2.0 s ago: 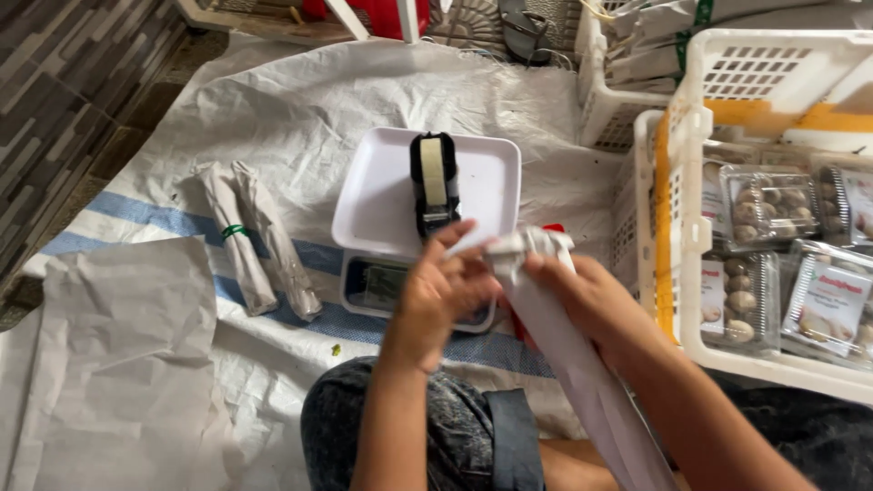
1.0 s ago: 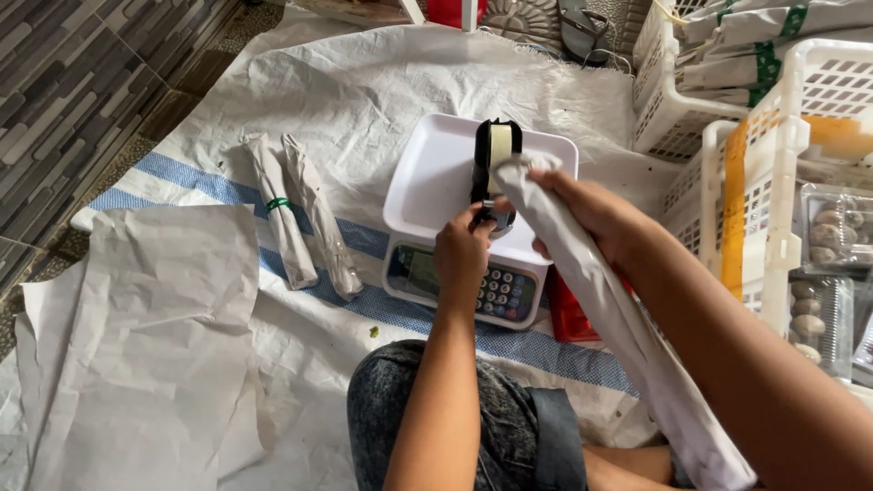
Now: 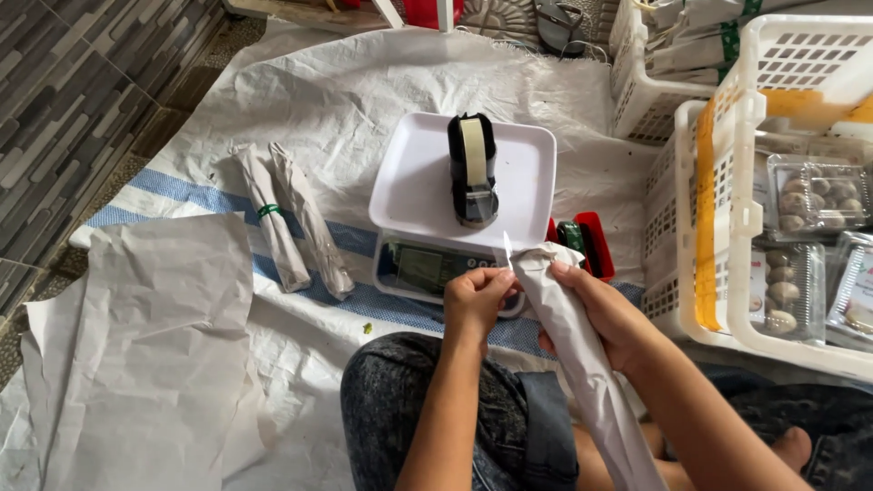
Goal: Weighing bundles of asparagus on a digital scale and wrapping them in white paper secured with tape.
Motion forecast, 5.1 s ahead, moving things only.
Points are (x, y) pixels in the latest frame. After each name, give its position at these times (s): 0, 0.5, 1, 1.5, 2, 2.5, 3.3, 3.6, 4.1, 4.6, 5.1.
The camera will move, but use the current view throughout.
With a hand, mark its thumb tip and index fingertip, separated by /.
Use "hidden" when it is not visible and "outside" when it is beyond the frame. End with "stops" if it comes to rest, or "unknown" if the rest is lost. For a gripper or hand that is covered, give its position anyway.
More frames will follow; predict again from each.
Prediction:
long white paper-wrapped asparagus bundle: (589, 375) (579, 387) (575, 388) (650, 349) (619, 223) (602, 214) (597, 214) (599, 213) (603, 221) (613, 246) (622, 291)
strip of clear tape: (507, 251) (498, 242) (500, 235) (464, 211) (464, 218) (467, 226) (472, 231) (470, 226) (471, 227) (484, 237) (491, 252)
left hand: (510, 275)/(512, 276) (508, 268)/(519, 267) (508, 254)/(502, 233) (459, 241)/(464, 235) (459, 242)/(466, 232) (476, 254)/(485, 248) (495, 267)/(485, 259) (495, 253)/(484, 240) (480, 240)/(488, 237) (483, 225)/(477, 206) (475, 224)/(468, 216)
right hand: (553, 265)/(546, 295) (538, 322)/(531, 299) (575, 407)/(552, 373) (618, 343)/(604, 303) (603, 249)/(572, 221) (595, 232)/(568, 207) (589, 233)/(567, 201) (592, 233)/(574, 201) (590, 239)/(575, 214) (603, 262)/(576, 243) (609, 310)/(578, 290)

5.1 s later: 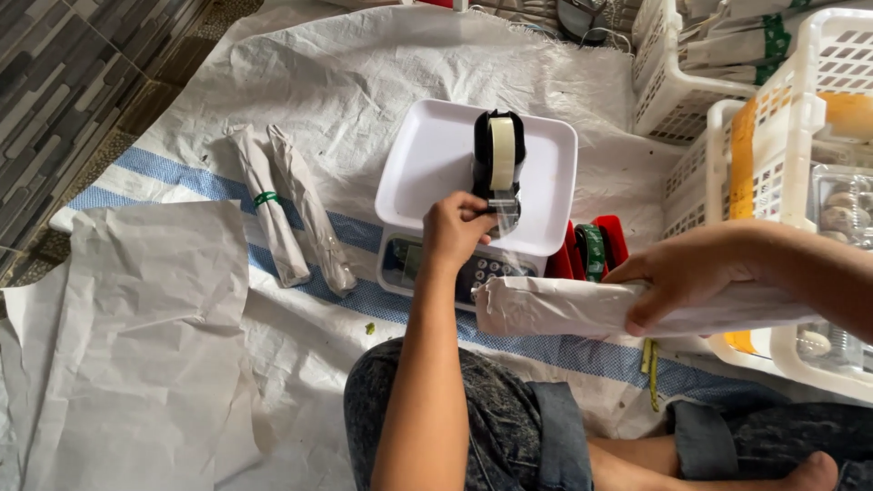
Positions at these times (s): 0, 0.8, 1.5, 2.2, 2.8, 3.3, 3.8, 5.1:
long white paper-wrapped asparagus bundle: (652, 306) (645, 309) (696, 370) (796, 377) (733, 413) (704, 397) (683, 405) (659, 402)
strip of clear tape: (509, 255) (502, 257) (562, 295) (642, 285) (670, 300) (632, 252) (643, 276) hidden
left hand: (493, 225)/(485, 215) (507, 226)/(506, 235) (571, 281)/(563, 251) (650, 317)/(651, 312) (678, 319)/(665, 330) (620, 256)/(602, 241) (668, 283)/(671, 256) (617, 260)/(633, 259)
right hand: (638, 327)/(602, 300) (634, 327)/(591, 299) (733, 418)/(685, 356) (798, 409)/(759, 385) (732, 442)/(708, 398) (699, 429)/(671, 392) (664, 437)/(640, 393) (622, 261)/(593, 287)

